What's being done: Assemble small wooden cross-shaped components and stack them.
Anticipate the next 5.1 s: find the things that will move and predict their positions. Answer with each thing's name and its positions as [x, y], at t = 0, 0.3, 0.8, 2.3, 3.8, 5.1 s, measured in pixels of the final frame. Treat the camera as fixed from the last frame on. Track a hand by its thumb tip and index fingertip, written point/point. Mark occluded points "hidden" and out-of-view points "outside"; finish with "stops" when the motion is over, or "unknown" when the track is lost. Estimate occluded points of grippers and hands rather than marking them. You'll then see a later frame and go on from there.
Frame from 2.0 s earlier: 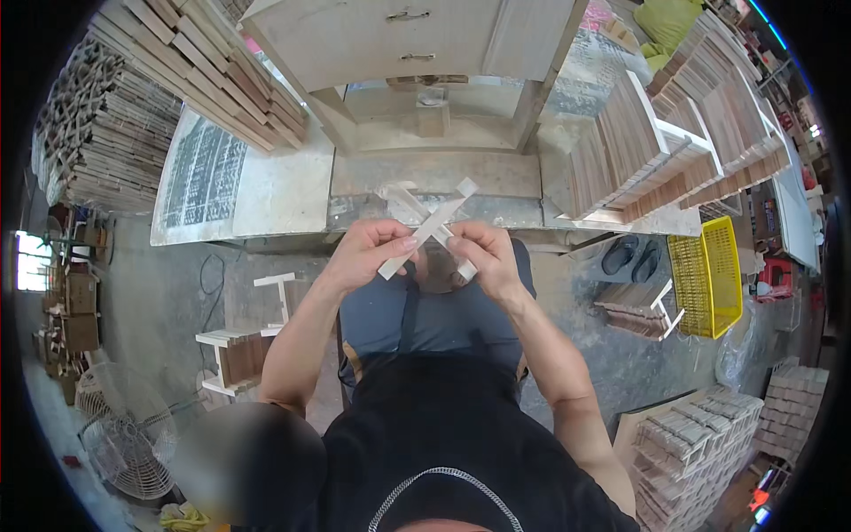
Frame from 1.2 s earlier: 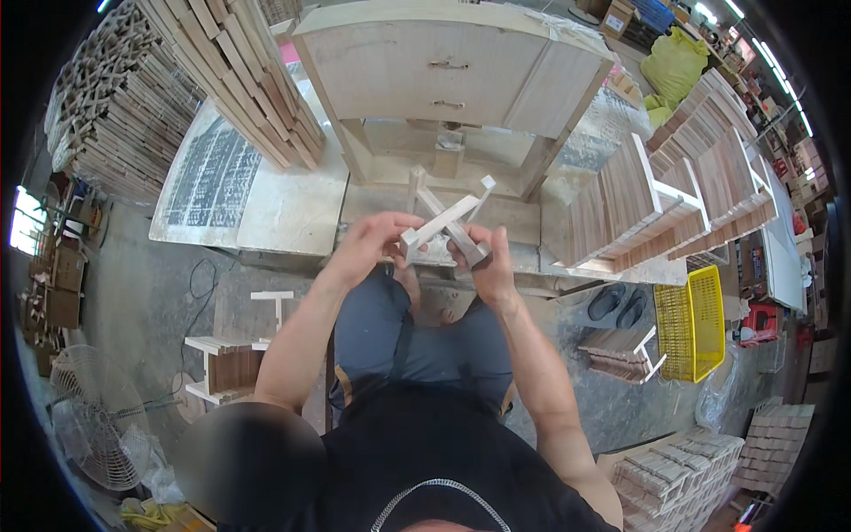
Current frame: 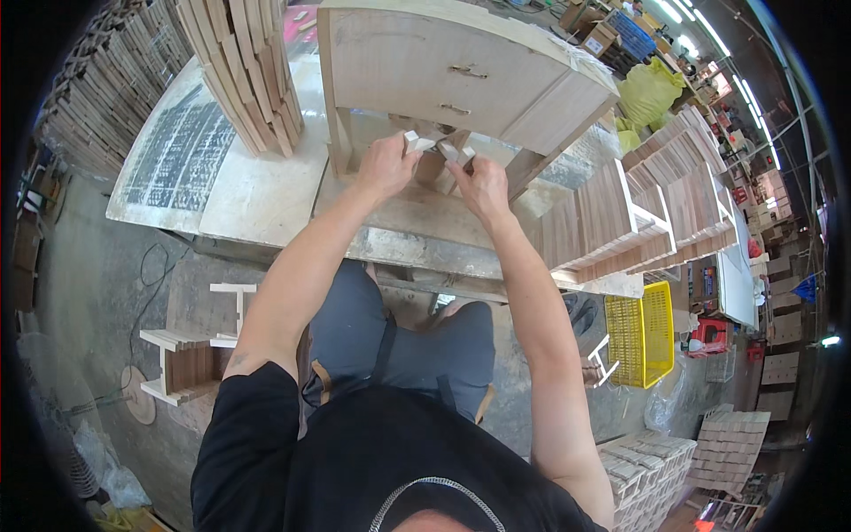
wooden cross stand: [437, 145] [439, 143] [442, 173] [307, 246] [259, 187] [257, 193]
tall stack of nested wooden crosses: [246, 73] [246, 73] [246, 73] [235, 0] [260, 40] [260, 40]
H-shaped wooden piece: hidden hidden hidden hidden [171, 344] [188, 321]
left hand: [420, 152]/[408, 149] [419, 153]/[409, 148] [424, 181]/[409, 176] [286, 131]/[241, 110] [225, 316]/[216, 313] [201, 328]/[201, 328]
right hand: [448, 165]/[467, 171] [448, 167]/[466, 172] [457, 193]/[473, 199] [362, 270]/[350, 248] [284, 200]/[290, 179] [669, 223]/[679, 215]

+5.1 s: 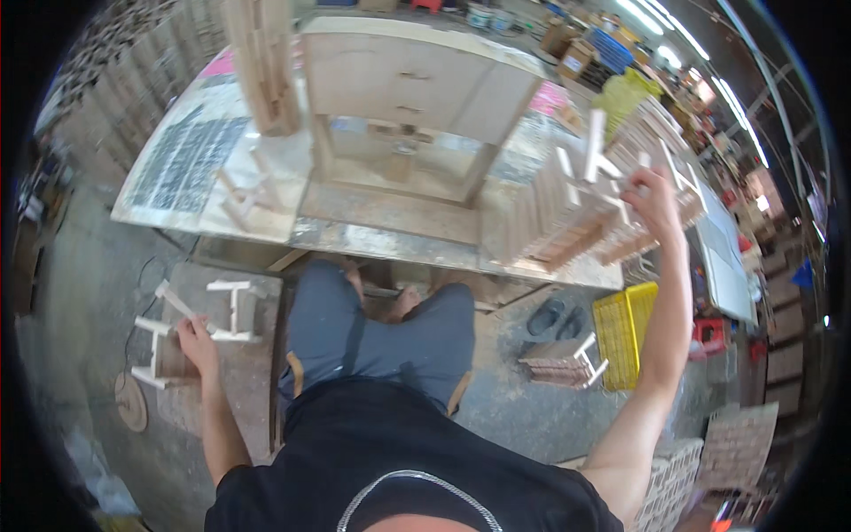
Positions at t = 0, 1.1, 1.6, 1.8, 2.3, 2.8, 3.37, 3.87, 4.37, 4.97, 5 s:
H-shaped wooden piece: [182, 309] [388, 265] [394, 235] [380, 204] [396, 152] [409, 149] [404, 145] [314, 225] [248, 159] [255, 185] [255, 187]
H-shaped wooden piece: [612, 166] [384, 260] [395, 231] [383, 208] [411, 156] [424, 153] [419, 150] [334, 232] [256, 159] [261, 183] [261, 185]
left hand: [194, 318]/[193, 320] [379, 279]/[382, 275] [384, 269]/[384, 249] [361, 235]/[359, 224] [390, 168]/[379, 166] [405, 162]/[397, 162] [401, 156]/[393, 153] [314, 210]/[316, 218] [253, 213]/[244, 216] [263, 224]/[250, 219] [266, 224]/[250, 219]
right hand: [625, 196]/[635, 187] [397, 288]/[396, 275] [432, 239]/[413, 244] [403, 255]/[408, 233] [420, 181]/[431, 183] [433, 168]/[442, 176] [429, 165]/[440, 169] [406, 239]/[387, 219] [282, 144]/[282, 137] [283, 183]/[292, 183] [284, 188]/[295, 188]

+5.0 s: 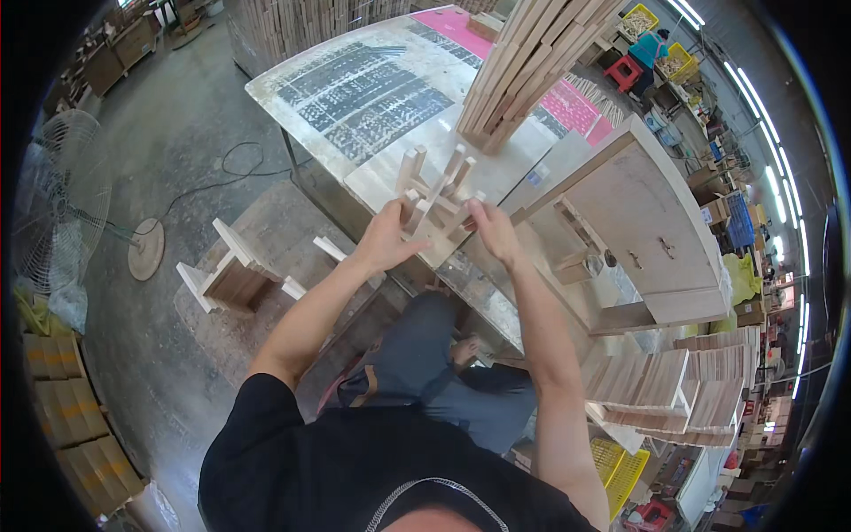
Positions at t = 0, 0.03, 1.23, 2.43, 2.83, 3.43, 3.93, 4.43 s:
H-shaped wooden piece: hidden hidden [256, 263] [288, 223] [363, 287] [523, 362] [530, 314] [563, 257]
H-shaped wooden piece: hidden hidden [687, 401] [673, 371] [645, 393] [514, 342] [529, 313] [569, 267]
left hand: [418, 234]/[405, 218] [420, 235]/[405, 217] [327, 295]/[308, 286] [298, 258]/[296, 252] [392, 341]/[401, 327] [507, 373]/[504, 361] [526, 318]/[526, 309] [555, 265]/[548, 257]
right hand: [460, 208]/[464, 209] [458, 213]/[462, 215] [686, 408]/[689, 400] [673, 396]/[678, 383] [627, 421]/[646, 410] [515, 377]/[524, 363] [546, 329]/[534, 325] [566, 292]/[574, 289]

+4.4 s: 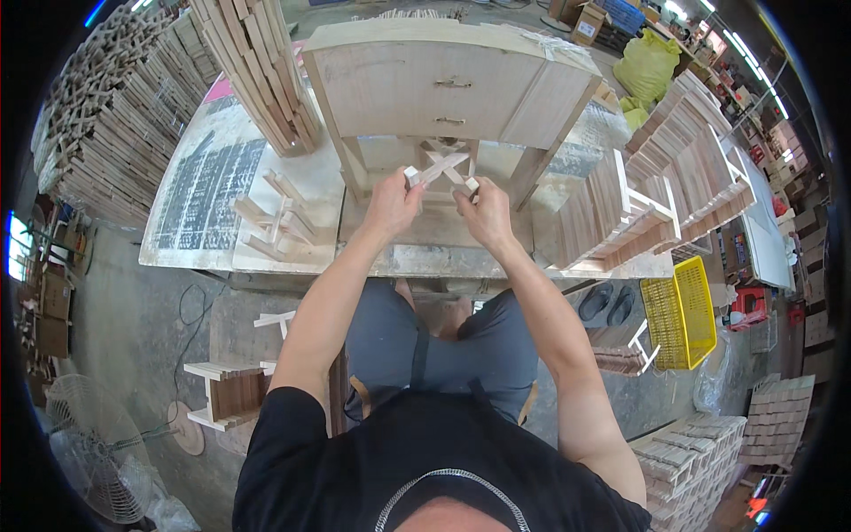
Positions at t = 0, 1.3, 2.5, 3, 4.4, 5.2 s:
H-shaped wooden piece: [437, 169] [410, 244] [276, 219] stops
H-shaped wooden piece: [451, 172] [424, 246] [280, 218] [273, 213] stops
H-shaped wooden piece: hidden hidden hidden hidden [408, 342] [445, 302]
left hand: [422, 185]/[414, 182] [389, 221]/[394, 229] [294, 248]/[270, 246] [269, 259]/[246, 250] [406, 368]/[398, 351] [429, 317]/[428, 311]
right hand: [456, 197]/[463, 187] [487, 265]/[472, 241] [296, 237]/[302, 197] [505, 267]/[503, 251] [430, 319]/[427, 316] [454, 323]/[458, 315]

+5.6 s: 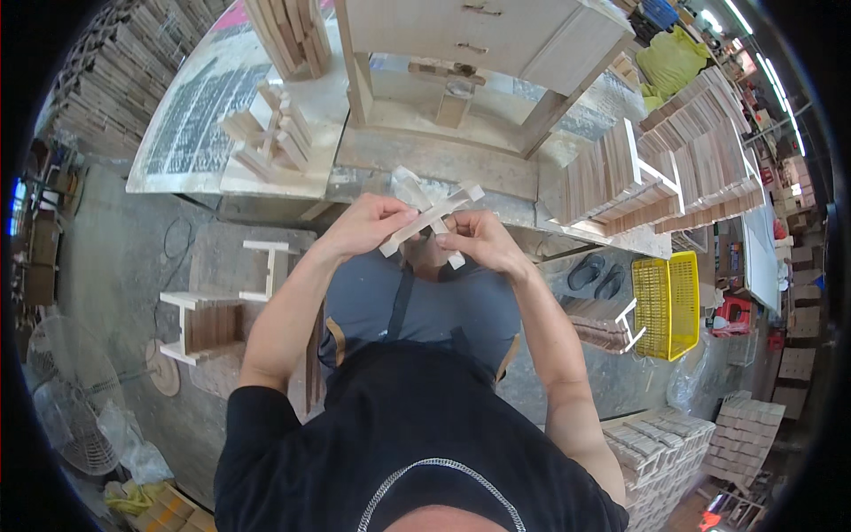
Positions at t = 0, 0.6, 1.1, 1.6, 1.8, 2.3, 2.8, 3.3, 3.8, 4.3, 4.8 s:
H-shaped wooden piece: [431, 217] [448, 102] [438, 92] [440, 96] [449, 100] [323, 171] [260, 106] [273, 127] [280, 132] [265, 133] [265, 133]
H-shaped wooden piece: [428, 215] [458, 106] [464, 97] [466, 101] [470, 103] [344, 177] [264, 104] [276, 127] [284, 133] [265, 133] [265, 133]
left hand: [414, 228]/[413, 230] [426, 121]/[417, 119] [432, 102]/[418, 101] [432, 106]/[420, 103] [437, 109]/[426, 106] [288, 138]/[309, 148] [282, 166]/[264, 163] [298, 166]/[247, 155] [287, 158]/[255, 159] [263, 186]/[232, 175] [278, 286]/[266, 293]
right hand: [439, 237]/[443, 241] [457, 133]/[478, 140] [456, 115]/[481, 126] [455, 113]/[478, 127] [462, 121]/[485, 133] [429, 187]/[394, 171] [293, 81]/[294, 81] [294, 97]/[307, 95] [306, 85]/[317, 99] [536, 189]/[530, 176] [671, 187]/[670, 176]

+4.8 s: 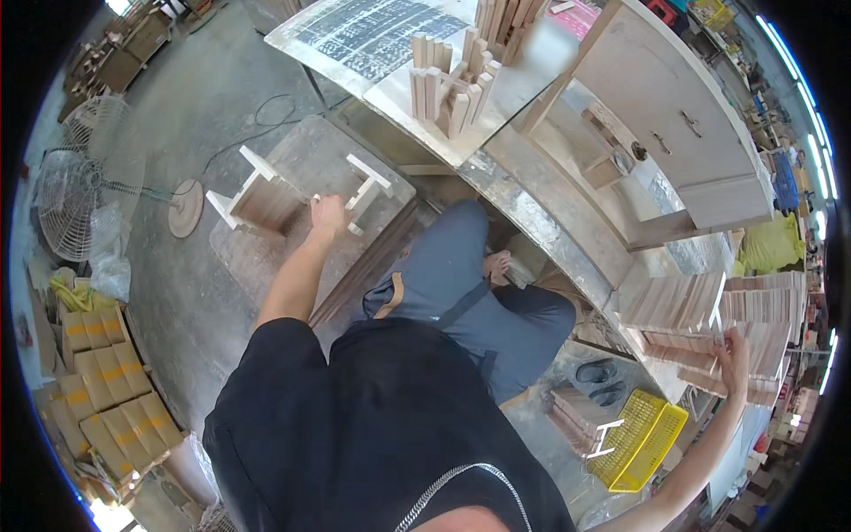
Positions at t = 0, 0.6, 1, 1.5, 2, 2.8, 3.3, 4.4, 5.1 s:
H-shaped wooden piece: [286, 184] [379, 219] [533, 276] [541, 254] [546, 232] [608, 157] [602, 157] [521, 49] [475, 58]
H-shaped wooden piece: [722, 332] [569, 259] [524, 255] [539, 253] [544, 231] [624, 177] [618, 178] [533, 57] [481, 59]
left hand: [354, 208]/[338, 207] [362, 261]/[372, 248] [500, 282]/[500, 272] [526, 253]/[515, 263] [531, 230]/[526, 237] [604, 160]/[593, 149] [594, 160]/[584, 150] [450, 122]/[402, 81] [448, 116]/[427, 91]
right hand: [717, 350]/[721, 341] [563, 298]/[573, 287] [520, 292]/[526, 275] [535, 273]/[537, 258] [545, 250]/[542, 241] [617, 189]/[625, 204] [610, 191]/[620, 199] [574, 76]/[579, 66] [513, 52]/[522, 52]

